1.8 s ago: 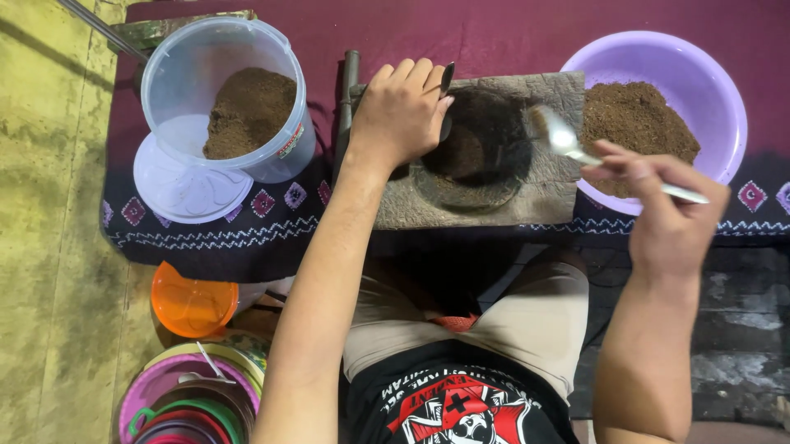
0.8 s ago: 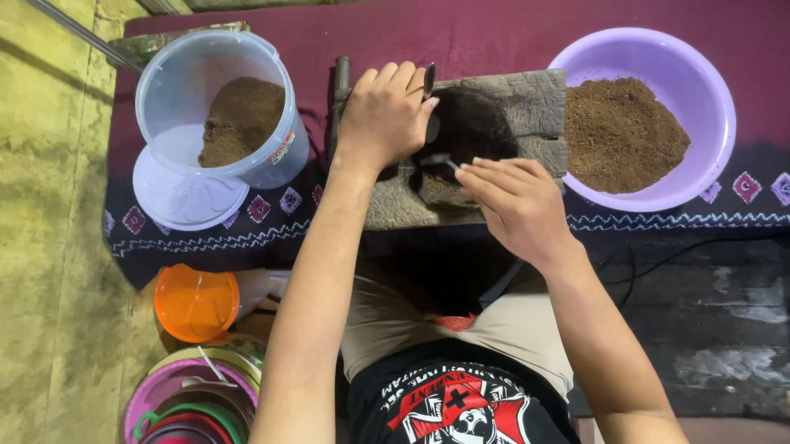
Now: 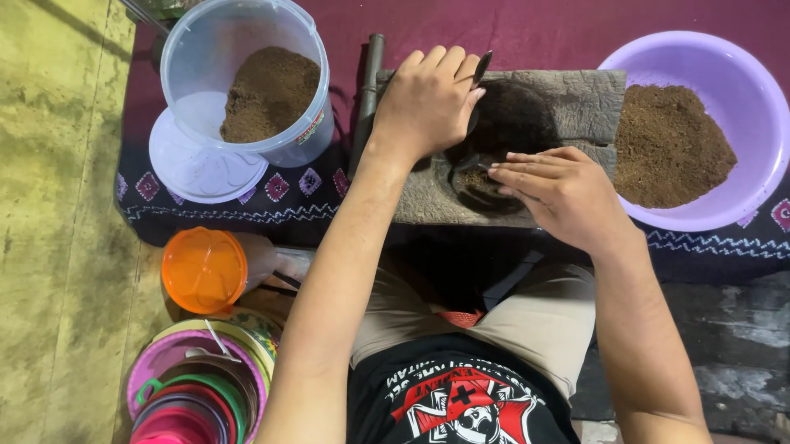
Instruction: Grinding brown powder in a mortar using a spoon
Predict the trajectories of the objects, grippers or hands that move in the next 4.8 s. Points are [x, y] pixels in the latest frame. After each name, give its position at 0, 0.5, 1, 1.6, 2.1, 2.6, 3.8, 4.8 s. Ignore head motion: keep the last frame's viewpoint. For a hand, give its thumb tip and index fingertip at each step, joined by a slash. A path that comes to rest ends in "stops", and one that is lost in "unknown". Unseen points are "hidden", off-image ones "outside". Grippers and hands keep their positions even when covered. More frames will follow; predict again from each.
shiny silver spoon: [506, 176] [515, 172] [513, 178] [491, 192] [496, 192] [732, 167] [485, 182] [523, 172]
right hand: [512, 188]/[492, 174] [533, 178]/[519, 174] [532, 180]/[522, 184] [495, 202]/[495, 198] [500, 199]/[498, 191] [746, 159]/[735, 157] [488, 200]/[477, 186] [521, 192]/[514, 175]

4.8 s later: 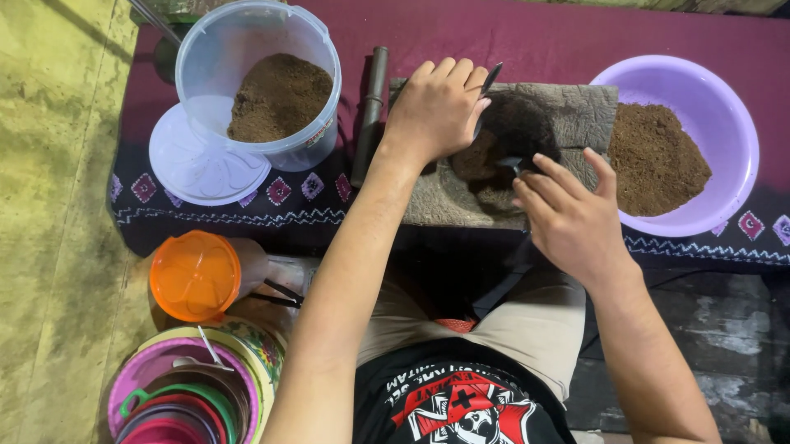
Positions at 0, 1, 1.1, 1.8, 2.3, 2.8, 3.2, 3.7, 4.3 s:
shiny silver spoon: [525, 176] [524, 179] [529, 159] [534, 178] [531, 173] [529, 172] [527, 174] [524, 172] [513, 182]
right hand: [523, 196]/[516, 180] [526, 200]/[519, 185] [528, 184]/[524, 164] [540, 192]/[532, 186] [543, 183]/[533, 178] [543, 182]/[532, 177] [541, 184]/[529, 180] [540, 180]/[525, 179] [527, 185]/[518, 188]

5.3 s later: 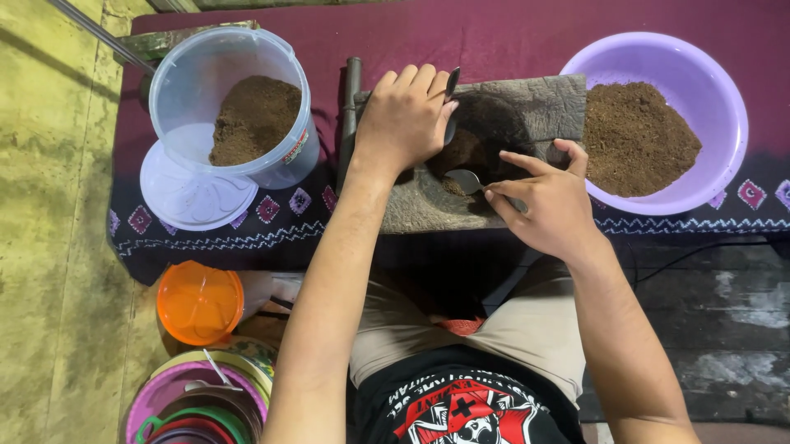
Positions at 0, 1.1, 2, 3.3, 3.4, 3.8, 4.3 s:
shiny silver spoon: [490, 191] [610, 149] [548, 165] [485, 147] [484, 151] [486, 160] [485, 170]
right hand: [495, 190]/[493, 193] [630, 153]/[617, 140] [548, 179]/[546, 167] [471, 131]/[468, 125] [470, 131]/[466, 127] [478, 137]/[468, 126] [472, 147]/[475, 146]

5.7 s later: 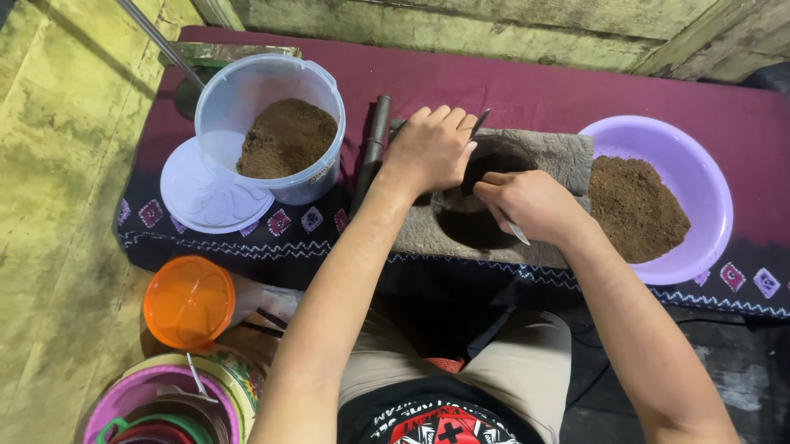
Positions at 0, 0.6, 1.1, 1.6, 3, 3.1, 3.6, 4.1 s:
right hand: [492, 206]/[493, 201] [490, 208]/[484, 207] [497, 209]/[495, 203] [505, 205]/[501, 197] [507, 213]/[499, 210] [507, 217]/[498, 212] [492, 213]/[489, 212] [482, 212]/[472, 216]

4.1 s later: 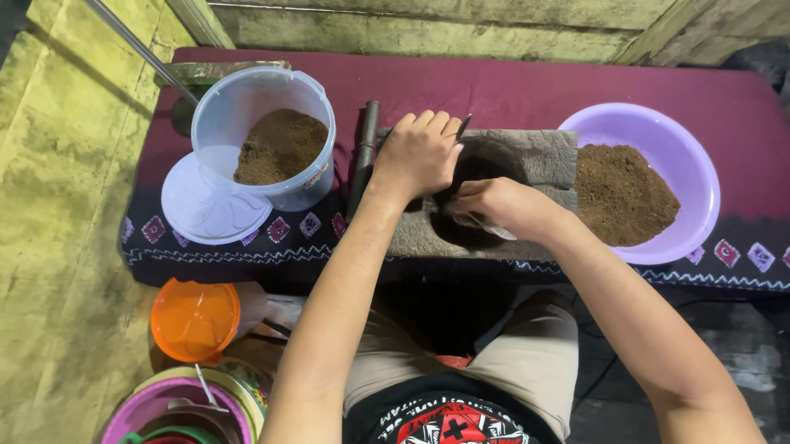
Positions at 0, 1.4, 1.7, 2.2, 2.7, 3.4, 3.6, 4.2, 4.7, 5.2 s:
shiny silver spoon: [481, 222] [515, 193] [485, 200] [499, 210] [499, 219] [489, 235] [489, 236] [636, 199] [667, 191] [536, 205]
left hand: [456, 146]/[450, 129] [456, 151]/[451, 129] [458, 154]/[454, 131] [457, 151]/[454, 129] [461, 153]/[453, 132] [460, 152]/[451, 131] [461, 152]/[450, 136] [462, 147]/[448, 146] [462, 155]/[451, 143] [460, 152]/[451, 134]
right hand: [469, 210]/[460, 215] [546, 208]/[531, 196] [519, 205]/[505, 201] [531, 225]/[520, 215] [529, 224]/[527, 224] [513, 232]/[516, 229] [512, 233]/[514, 233] [665, 213]/[650, 203] [685, 200]/[672, 196] [536, 198]/[536, 184]

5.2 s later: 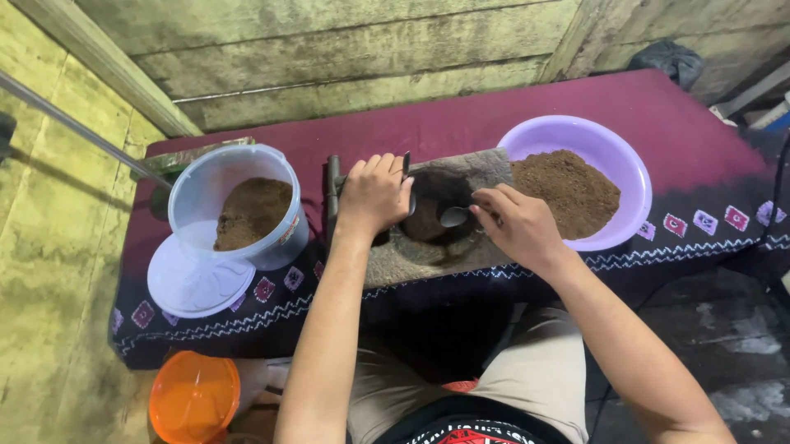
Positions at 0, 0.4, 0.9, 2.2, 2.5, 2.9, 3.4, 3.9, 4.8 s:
shiny silver spoon: [478, 215] [451, 217] [446, 210] [450, 213] [443, 220] [446, 228] [448, 223] [447, 230] [446, 232]
dark metal spoon: [406, 176] [407, 170] [404, 168] [398, 169] stops
left hand: [409, 184]/[398, 171] [408, 185]/[398, 169] [404, 186]/[398, 170] [394, 183]/[396, 163] stops
right hand: [477, 209]/[472, 196] [449, 218]/[441, 215] [437, 207]/[431, 204] [433, 204]/[424, 200] [426, 204]/[421, 198] [433, 206]/[424, 207] [439, 211]/[428, 203] [442, 213]/[429, 205] [446, 229]/[434, 218]

